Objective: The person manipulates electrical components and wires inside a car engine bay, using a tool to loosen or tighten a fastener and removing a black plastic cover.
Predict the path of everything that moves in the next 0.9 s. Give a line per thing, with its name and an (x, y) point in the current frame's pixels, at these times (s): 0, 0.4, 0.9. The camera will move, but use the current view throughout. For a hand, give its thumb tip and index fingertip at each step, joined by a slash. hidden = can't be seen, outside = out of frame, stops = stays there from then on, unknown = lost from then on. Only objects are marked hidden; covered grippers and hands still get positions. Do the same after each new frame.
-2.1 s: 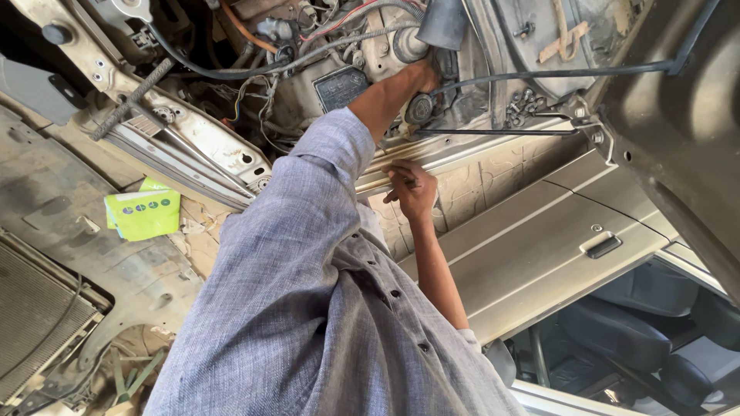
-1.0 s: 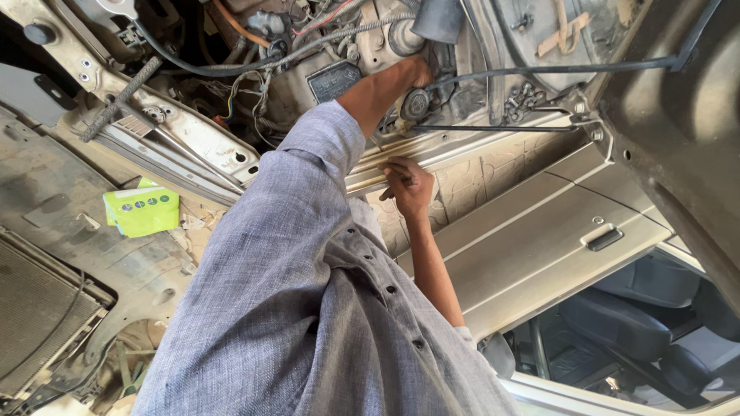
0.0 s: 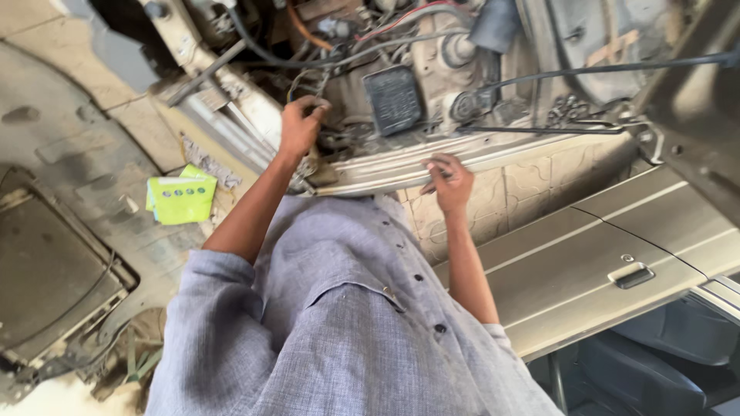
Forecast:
metal T-handle socket wrench: (245, 117) (245, 117) (258, 137)
left hand: (325, 105)/(329, 104) (276, 135)/(273, 127) (220, 97)/(209, 78)

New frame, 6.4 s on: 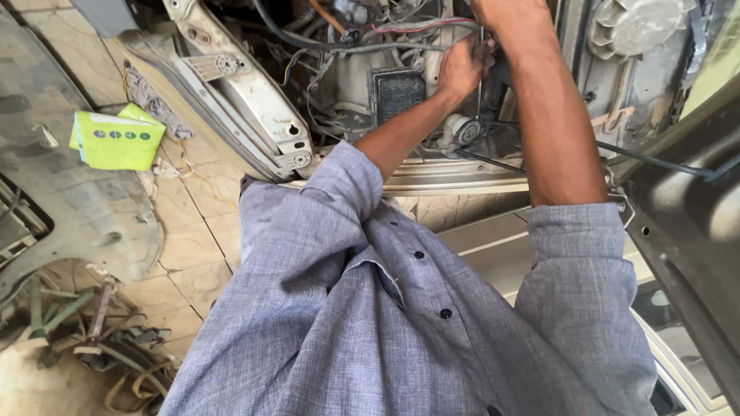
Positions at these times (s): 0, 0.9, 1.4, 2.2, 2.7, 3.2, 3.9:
metal T-handle socket wrench: (480, 72) (472, 69) (486, 55) (479, 63) (470, 72) (480, 66) (485, 61)
left hand: (490, 44)/(487, 44) (473, 34)/(466, 22) (492, 16)/(499, 22) (492, 28)/(496, 24) (476, 24)/(474, 19) (495, 32)/(484, 27) (490, 35)/(491, 32)

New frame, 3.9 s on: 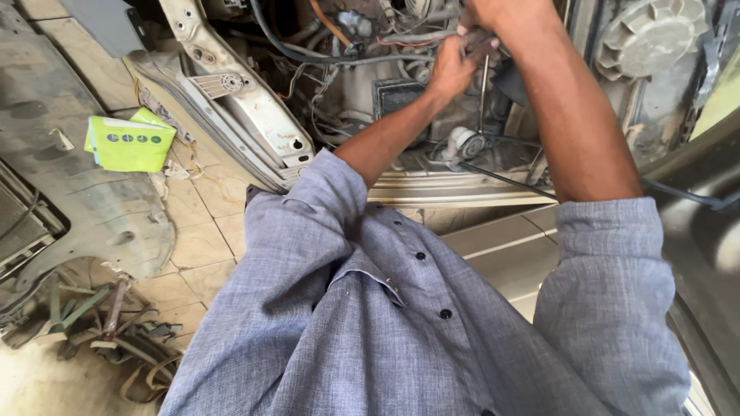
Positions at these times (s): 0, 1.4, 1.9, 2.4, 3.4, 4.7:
metal T-handle socket wrench: (486, 69) (471, 72) (469, 68) (469, 75) (474, 87) (467, 73)
left hand: (490, 43)/(491, 40) (475, 47)/(474, 44) (465, 45)/(474, 37) (473, 57)/(471, 53) (483, 61)/(481, 52) (471, 45)/(474, 46)

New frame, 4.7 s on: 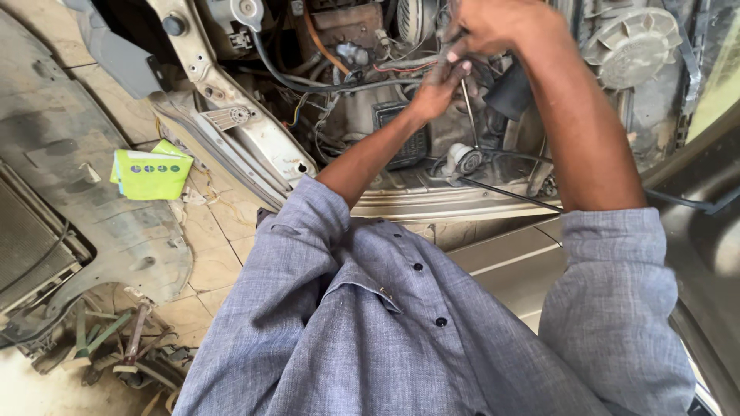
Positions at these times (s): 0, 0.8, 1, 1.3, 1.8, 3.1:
metal T-handle socket wrench: (465, 92) (470, 94) (467, 91) (467, 90) (463, 92) (481, 91)
right hand: (452, 52)/(452, 36) (470, 36)/(476, 25) (460, 38)/(470, 25) (473, 51)/(450, 41) (464, 47)/(449, 34) (481, 43)/(482, 37)

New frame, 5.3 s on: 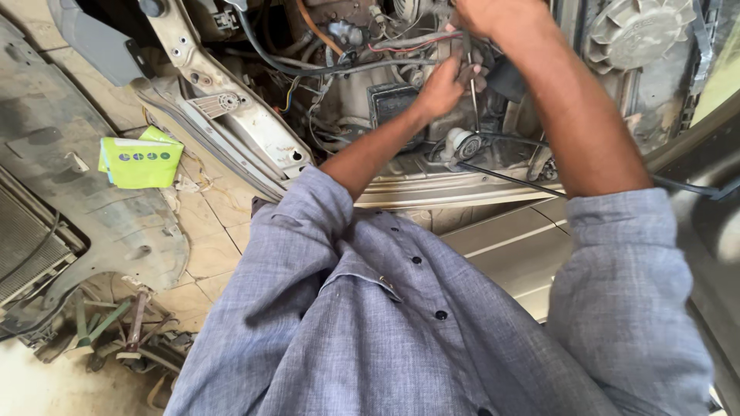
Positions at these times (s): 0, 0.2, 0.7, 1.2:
left hand: (476, 64)/(474, 52) (472, 50)/(463, 22) (467, 57)/(465, 39) (463, 60)/(463, 56)

